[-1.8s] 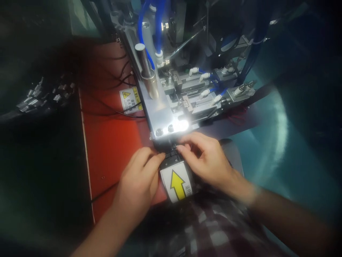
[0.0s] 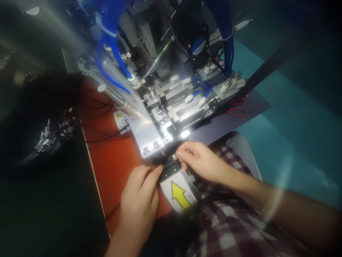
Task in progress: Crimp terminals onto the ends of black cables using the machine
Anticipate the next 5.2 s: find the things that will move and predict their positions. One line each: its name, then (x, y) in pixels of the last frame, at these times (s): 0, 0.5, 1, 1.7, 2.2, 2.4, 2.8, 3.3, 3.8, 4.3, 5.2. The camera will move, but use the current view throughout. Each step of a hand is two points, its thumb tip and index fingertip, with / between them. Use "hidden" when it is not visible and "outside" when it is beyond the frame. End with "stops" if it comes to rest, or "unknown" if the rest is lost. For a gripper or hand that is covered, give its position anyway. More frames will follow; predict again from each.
black cable: (112, 212) (111, 217) (111, 216) (110, 217) (110, 216) (110, 216) (110, 214) (113, 212) (153, 169) (145, 172) (144, 167)
left hand: (149, 177)/(163, 170) (147, 179)/(160, 169) (148, 180)/(159, 169) (148, 178)/(156, 172) (148, 177)/(156, 172) (149, 176)/(158, 171) (147, 178)/(157, 172) (147, 178)/(158, 173) (138, 189)/(148, 178) (128, 193)/(138, 186) (127, 205)/(138, 186)
right hand: (177, 153)/(181, 163) (178, 156)/(182, 161) (181, 153)/(181, 159) (179, 158)/(180, 159) (179, 157)/(180, 159) (179, 154)/(179, 156) (178, 153)/(180, 159) (176, 155)/(181, 162) (176, 156)/(181, 162) (174, 158)/(181, 164) (237, 166)/(235, 167)

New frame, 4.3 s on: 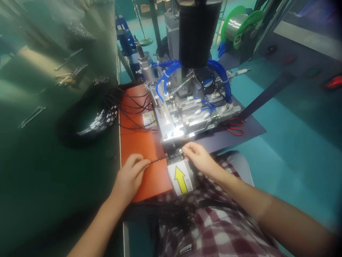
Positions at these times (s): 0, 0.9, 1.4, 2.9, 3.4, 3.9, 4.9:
black cable: (155, 161) (154, 158) (154, 156) (152, 145) (148, 150) (130, 163) (130, 163)
bundle of black cables: hidden (86, 211) (86, 211) (86, 211) (86, 211) (80, 212) (102, 183)
left hand: (145, 165)/(151, 164) (142, 174)/(151, 165) (145, 176)/(151, 166) (141, 160)/(147, 151) (129, 173)/(136, 161) (53, 214)/(58, 223) (127, 246)/(140, 227)
right hand: (181, 148)/(185, 154) (230, 172)/(230, 176) (231, 188)/(231, 189) (227, 188)/(226, 189) (224, 186)/(223, 186) (222, 184)/(222, 185) (205, 215)/(195, 199)

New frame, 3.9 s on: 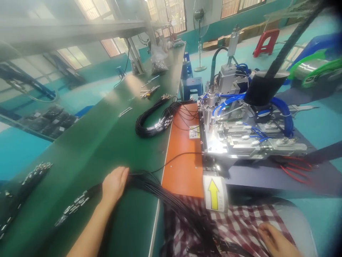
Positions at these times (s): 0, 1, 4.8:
black cable: (172, 159) (172, 159) (176, 141)
bundle of black cables: (131, 178) (147, 156) (147, 156)
left hand: (128, 169)/(126, 177) (161, 217)/(171, 210) (166, 146)/(169, 145)
right hand: (260, 229)/(260, 231) (234, 240)/(223, 221) unknown

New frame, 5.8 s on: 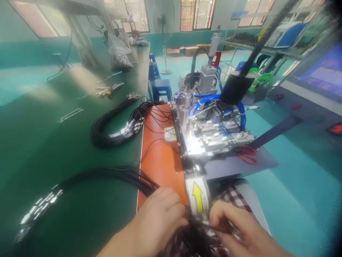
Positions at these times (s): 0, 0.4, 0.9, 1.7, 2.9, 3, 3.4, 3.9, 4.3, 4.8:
black cable: (198, 224) (201, 220) (215, 205) (206, 186) (198, 181) (200, 181) (204, 182) (204, 183) (203, 182) (207, 185)
left hand: (188, 220)/(183, 224) (195, 232)/(195, 222) (217, 211)/(219, 210) (209, 187)/(208, 190) (202, 183)/(201, 181) (203, 181)/(201, 181) (206, 180)/(202, 187) (205, 182)/(201, 189) (205, 182)/(202, 186) (209, 186)/(204, 190)
right hand: (220, 229)/(218, 235) (220, 215)/(217, 212) (222, 202)/(219, 201) (217, 183)/(211, 180) (205, 179)/(208, 186) (204, 179)/(209, 188) (207, 184)/(210, 191) (213, 183)/(206, 181) (208, 182)/(210, 189) (211, 183)/(212, 187)

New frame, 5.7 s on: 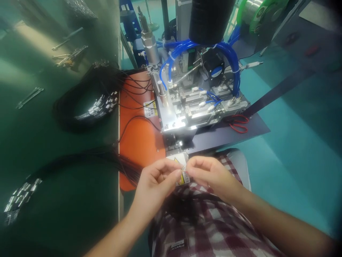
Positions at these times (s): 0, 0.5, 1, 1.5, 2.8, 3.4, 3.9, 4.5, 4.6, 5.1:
black cable: (181, 171) (184, 174) (185, 180) (185, 186) (176, 146) (173, 148) stops
left hand: (183, 170)/(181, 172) (186, 177)/(184, 176) (187, 180)/(186, 179) (187, 184)/(182, 180) (176, 146)/(174, 152) (174, 146)/(173, 151) (172, 146)/(171, 152) (173, 149)/(172, 154) stops
right hand: (186, 170)/(192, 178) (188, 171)/(192, 176) (190, 184)/(190, 183) (187, 183)/(188, 185) (180, 143)/(180, 151) (175, 149)/(176, 149) (177, 146)/(178, 150) (179, 150)/(179, 156) (179, 149)/(180, 155) (177, 148)/(179, 152)

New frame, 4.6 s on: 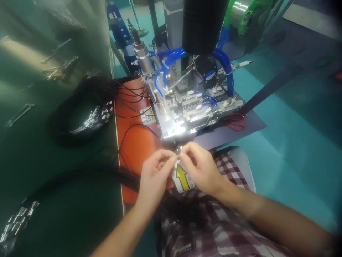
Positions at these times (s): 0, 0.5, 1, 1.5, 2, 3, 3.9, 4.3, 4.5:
black cable: (177, 157) (176, 157) (176, 157) (177, 157) (178, 156) (179, 151) stops
left hand: (177, 158)/(175, 161) (176, 156)/(175, 161) (177, 155)/(174, 162) (176, 155)/(174, 161) (178, 157)/(176, 161) (177, 155)/(174, 148) (172, 153)/(176, 153) (169, 155)/(176, 152) (169, 157)/(176, 151)
right hand: (182, 155)/(183, 161) (179, 155)/(181, 159) (182, 155)/(183, 162) (181, 155)/(183, 161) (184, 154)/(185, 160) (183, 150)/(184, 154) (185, 148)/(186, 151) stops

